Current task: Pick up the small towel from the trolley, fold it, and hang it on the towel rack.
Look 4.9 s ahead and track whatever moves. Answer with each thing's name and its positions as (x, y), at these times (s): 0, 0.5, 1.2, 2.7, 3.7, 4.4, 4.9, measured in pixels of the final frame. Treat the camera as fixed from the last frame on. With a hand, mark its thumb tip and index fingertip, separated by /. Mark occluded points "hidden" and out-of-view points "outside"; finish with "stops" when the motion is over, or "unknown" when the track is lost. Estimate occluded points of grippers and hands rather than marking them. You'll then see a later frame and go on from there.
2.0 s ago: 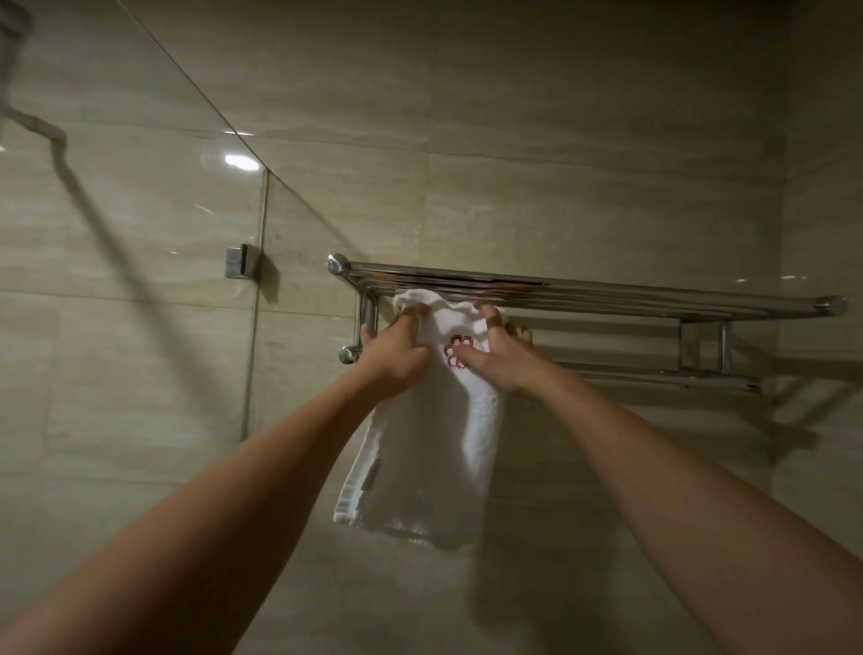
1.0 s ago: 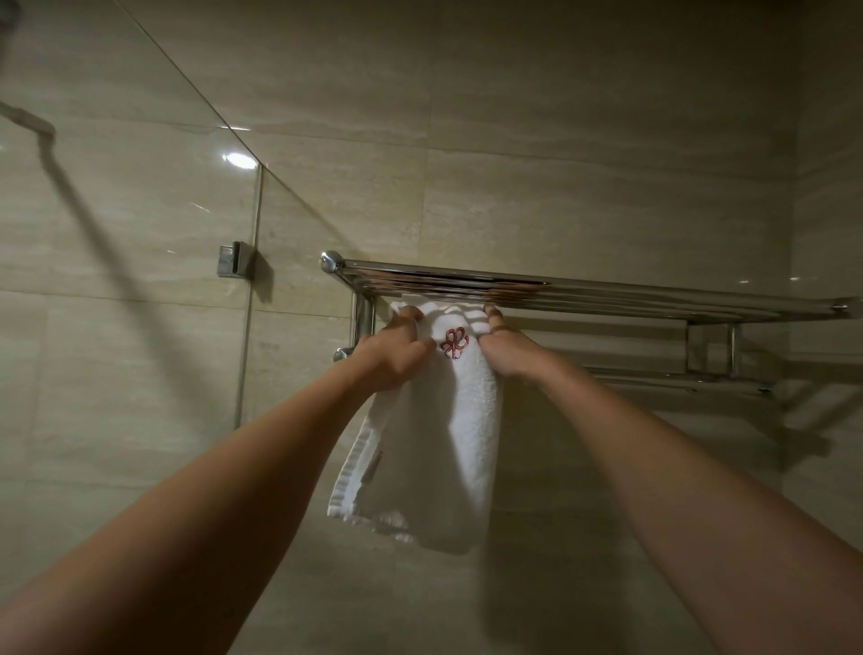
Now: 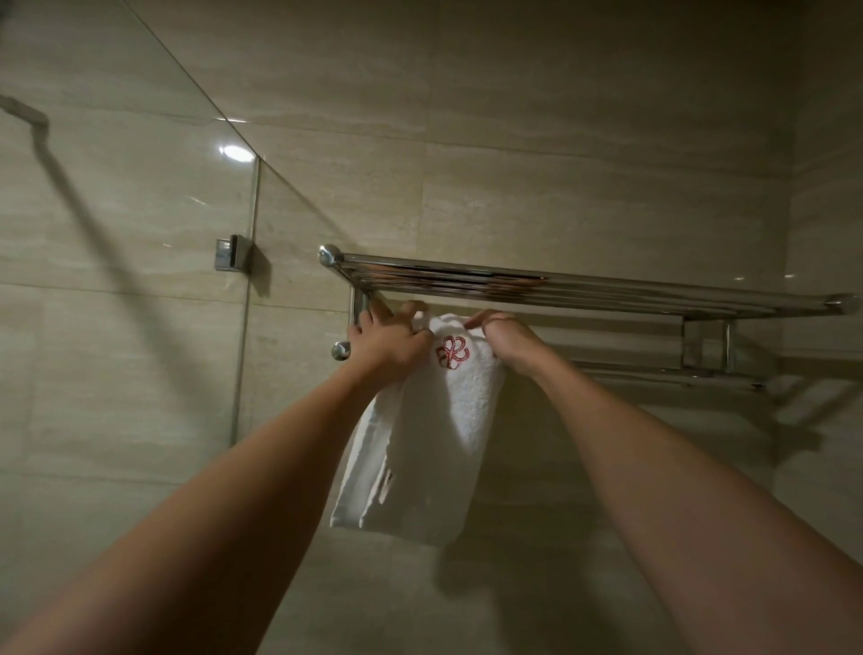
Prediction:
left hand: (432, 336)/(425, 318) (416, 333)/(426, 306) (425, 328)/(405, 302) (429, 323)/(415, 313) (426, 322)/(420, 317) (451, 325)/(426, 338) (404, 321)/(414, 316)
right hand: (476, 322)/(460, 331) (455, 330)/(469, 313) (450, 322)/(455, 337) (435, 336)/(438, 344) (443, 341)/(441, 352) (458, 313)/(464, 309) (465, 329)/(458, 322)

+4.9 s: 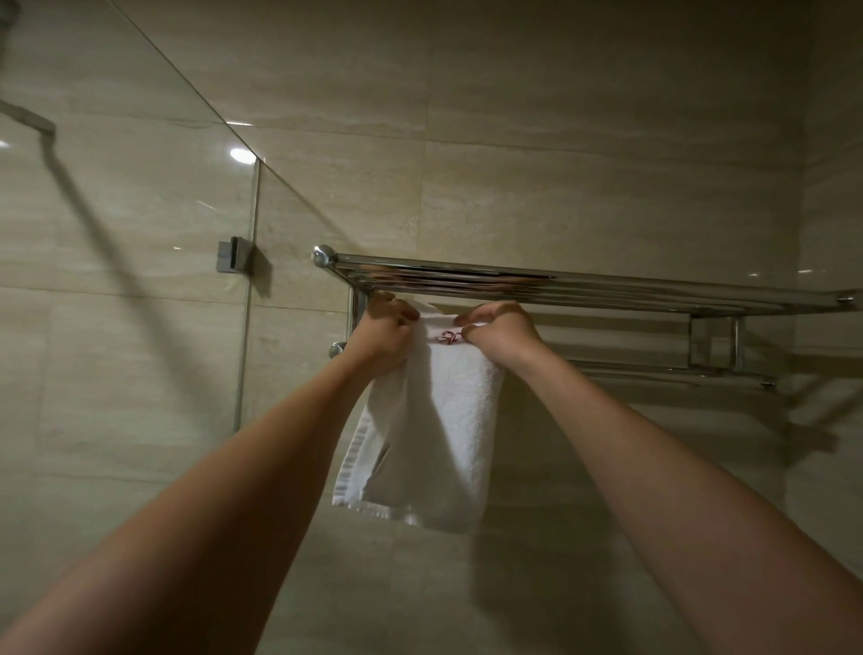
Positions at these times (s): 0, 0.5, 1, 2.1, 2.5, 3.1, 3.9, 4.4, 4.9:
small white towel with red flower emblem: (426, 419) (424, 422) (434, 421) (445, 430) stops
left hand: (401, 321)/(412, 316) (391, 324)/(399, 323) (415, 337)/(408, 336) (441, 406)/(432, 331) (445, 416)/(432, 339) (441, 389)/(434, 329) (458, 438)/(451, 367) (527, 607)/(511, 483) outside
right hand: (463, 329)/(456, 322) (470, 331)/(494, 330) (473, 330)/(471, 322) (455, 397)/(467, 337) (462, 394)/(471, 340) (475, 380)/(487, 335) (509, 421)/(512, 359) (605, 565)/(590, 460) outside

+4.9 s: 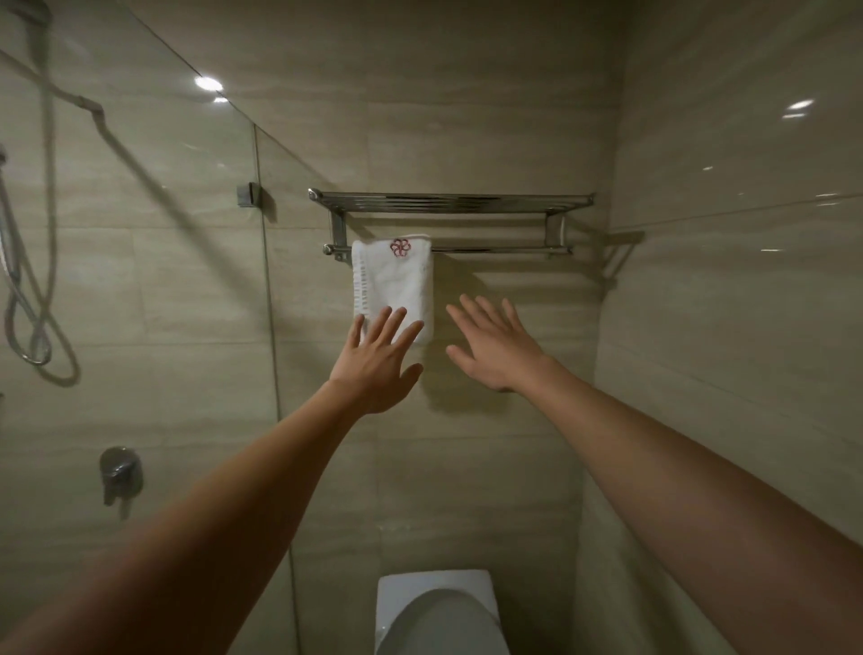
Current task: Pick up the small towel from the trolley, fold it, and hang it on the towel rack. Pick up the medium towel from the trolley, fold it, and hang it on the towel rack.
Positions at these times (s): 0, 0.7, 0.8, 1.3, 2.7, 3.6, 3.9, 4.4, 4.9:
left hand: (422, 360)/(417, 315) (529, 555)/(528, 441) (594, 584)/(583, 443) unknown
right hand: (450, 344)/(453, 301) (573, 527)/(591, 425) (650, 565)/(663, 436) unknown

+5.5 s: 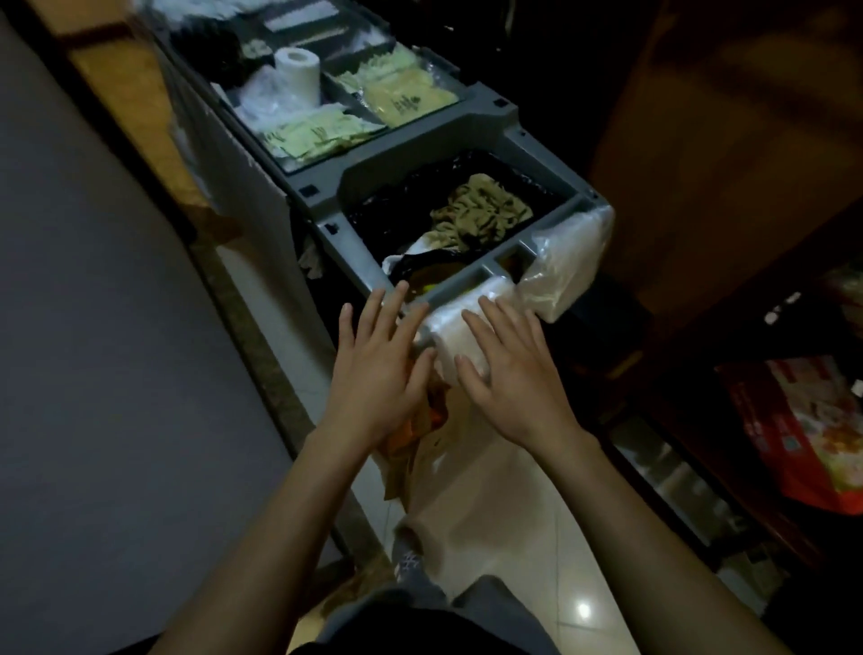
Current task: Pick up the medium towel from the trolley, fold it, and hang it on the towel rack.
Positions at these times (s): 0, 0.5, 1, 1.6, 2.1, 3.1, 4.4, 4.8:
left hand: (425, 346)/(416, 300) (392, 251)/(380, 213) (344, 158)/(333, 130) (265, 86)/(264, 66) (262, 77)/(264, 54) (193, 7)/outside outside outside
right hand: (459, 352)/(465, 306) (417, 252)/(414, 214) (364, 166)/(359, 135) (277, 88)/(285, 68) (276, 66)/(286, 37) (202, 1)/outside outside outside

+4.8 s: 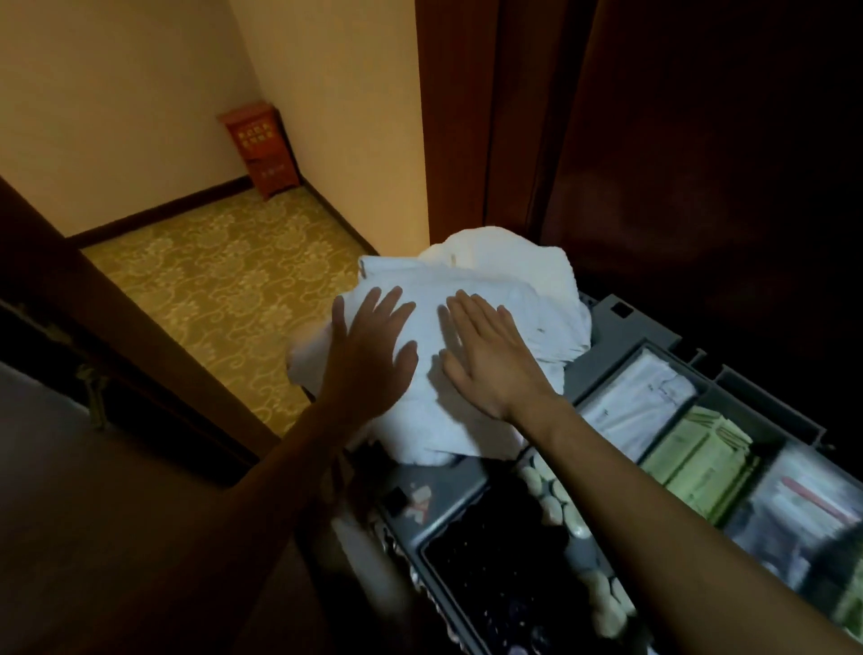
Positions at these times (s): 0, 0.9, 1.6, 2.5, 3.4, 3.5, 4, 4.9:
plain white medium towel: (438, 354) (424, 355) (518, 340) outside outside outside outside hidden
left hand: (409, 344)/(406, 311) (420, 299)/(406, 277) (523, 327)/(509, 313) outside unknown
right hand: (443, 344)/(451, 295) (414, 311)/(421, 268) (543, 354)/(577, 334) outside unknown

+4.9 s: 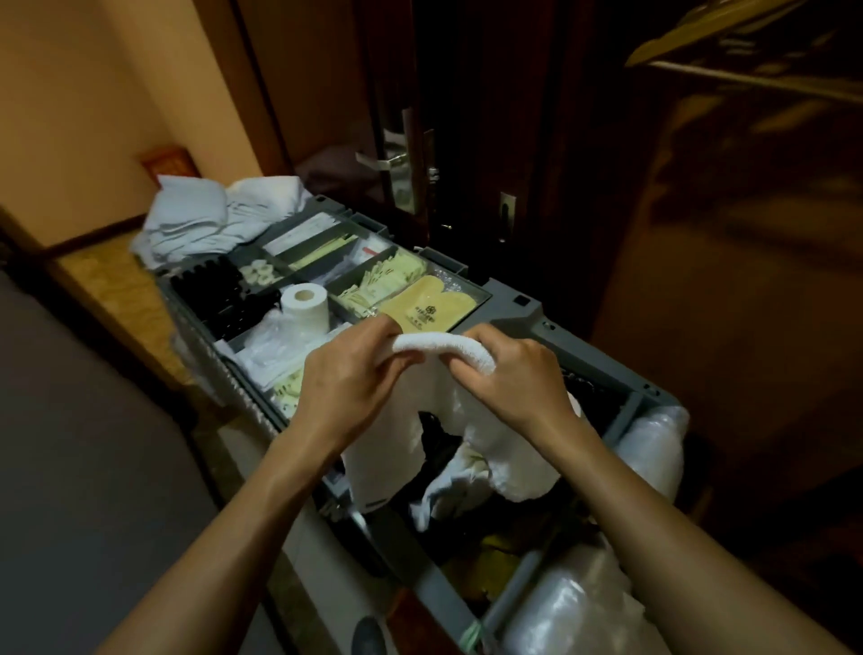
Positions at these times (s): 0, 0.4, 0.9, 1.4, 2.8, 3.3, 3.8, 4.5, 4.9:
plain white medium towel: (440, 378) (422, 400) (441, 477) outside hidden hidden hidden hidden hidden
left hand: (421, 356)/(400, 347) (391, 375)/(366, 372) (387, 438)/(382, 467) outside/(450, 647) unknown
right hand: (449, 359)/(457, 345) (431, 386)/(438, 374) (435, 465)/(439, 440) outside unknown

